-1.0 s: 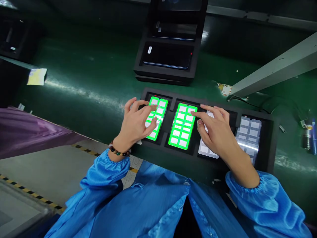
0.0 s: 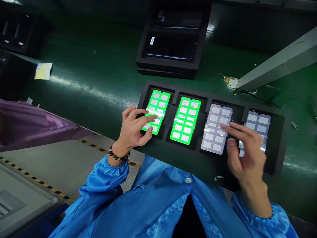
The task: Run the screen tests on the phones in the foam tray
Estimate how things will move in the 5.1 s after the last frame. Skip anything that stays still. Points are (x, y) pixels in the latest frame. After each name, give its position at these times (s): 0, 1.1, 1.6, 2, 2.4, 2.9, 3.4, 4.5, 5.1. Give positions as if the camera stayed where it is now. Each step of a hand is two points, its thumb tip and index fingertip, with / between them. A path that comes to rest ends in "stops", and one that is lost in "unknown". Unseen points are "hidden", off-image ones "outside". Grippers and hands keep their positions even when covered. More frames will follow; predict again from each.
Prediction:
left hand: (150, 126)/(156, 120) (176, 116)/(182, 106) (210, 117)/(218, 108) (211, 126)/(215, 119) (210, 145)/(211, 136) (211, 163)/(211, 152) (209, 159)/(217, 156) (212, 163)/(220, 161) (212, 150)/(230, 143)
right hand: (227, 142)/(223, 130) (272, 139)/(279, 122) (259, 126)/(251, 115) (255, 133)/(246, 122) (249, 153)/(242, 144) (251, 169)/(242, 166) (270, 176)/(260, 170) (272, 177)/(263, 170) (274, 161)/(266, 148)

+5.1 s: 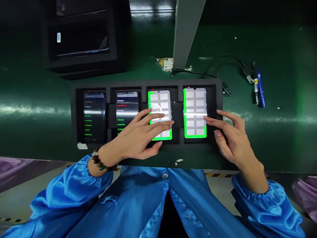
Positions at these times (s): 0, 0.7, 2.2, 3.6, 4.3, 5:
left hand: (159, 141)/(173, 128) (161, 115)/(171, 100) (153, 127)/(161, 118) (156, 142)/(166, 136) (160, 136)/(166, 128) (165, 130)/(172, 122)
right hand: (216, 132)/(205, 122) (214, 103)/(205, 91) (206, 120)/(194, 112) (207, 136)/(195, 128) (212, 129)/(200, 120) (214, 123)/(203, 114)

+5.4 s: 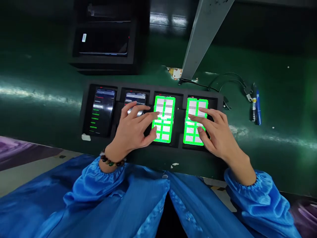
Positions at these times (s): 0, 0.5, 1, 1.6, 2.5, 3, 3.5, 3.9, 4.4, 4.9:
left hand: (155, 127)/(162, 117) (154, 123)/(160, 113) (170, 122)/(174, 113) (156, 121)/(162, 114) (89, 113)/(87, 104) (125, 120)/(132, 112) (98, 109)/(104, 102) (99, 108)/(103, 102) (126, 131)/(133, 124) (144, 135)/(153, 124)
right hand: (199, 128)/(188, 117) (202, 121)/(193, 111) (215, 121)/(205, 112) (216, 119)/(208, 109) (213, 127)/(205, 118) (182, 122)/(173, 114) (213, 122)/(206, 111) (211, 119)/(206, 108) (207, 120)/(200, 108) (207, 117)/(199, 108)

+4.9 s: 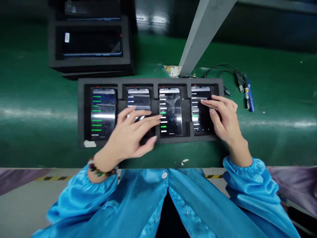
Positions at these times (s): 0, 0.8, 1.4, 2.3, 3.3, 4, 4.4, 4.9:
left hand: (153, 136)/(161, 123) (164, 135)/(173, 125) (164, 134)/(171, 126) (162, 136)/(173, 129) (90, 117)/(87, 104) (86, 121)/(92, 110) (85, 121)/(91, 110) (90, 119)/(99, 110)
right hand: (211, 110)/(202, 103) (213, 117)/(202, 115) (214, 115)/(205, 109) (214, 118)/(205, 112) (175, 125)/(164, 115) (148, 137)/(136, 135) (148, 134)/(135, 130) (150, 131)/(136, 125)

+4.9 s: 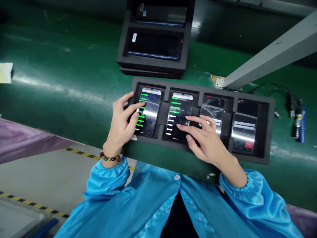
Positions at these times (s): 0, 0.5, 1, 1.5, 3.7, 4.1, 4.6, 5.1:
black smartphone: (245, 127) (245, 127) (245, 127) (245, 127) (260, 130) (254, 128) (241, 129) (242, 129)
left hand: (138, 112)/(145, 105) (137, 114)/(135, 96) (142, 118)/(135, 97) (141, 111)/(138, 95) (162, 90)/(158, 87) (186, 99)/(180, 94) stops
right hand: (189, 136)/(177, 128) (193, 132)/(182, 120) (197, 131)/(187, 120) (251, 135)/(241, 125) (302, 121)/(289, 105) (288, 113)/(275, 105) (245, 121)/(256, 104) unknown

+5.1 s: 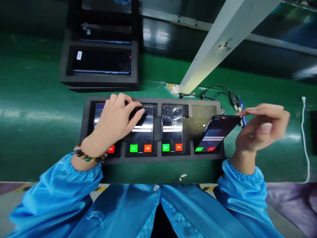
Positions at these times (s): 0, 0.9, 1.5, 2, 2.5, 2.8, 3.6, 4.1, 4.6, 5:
left hand: (143, 112)/(141, 106) (140, 110)/(139, 107) (112, 121)/(113, 114) (97, 151)/(100, 144) (90, 160)/(94, 150) (83, 137)/(82, 119) (89, 131)/(88, 117) (89, 132)/(89, 119) (87, 135)/(90, 123) (87, 133)/(89, 121)

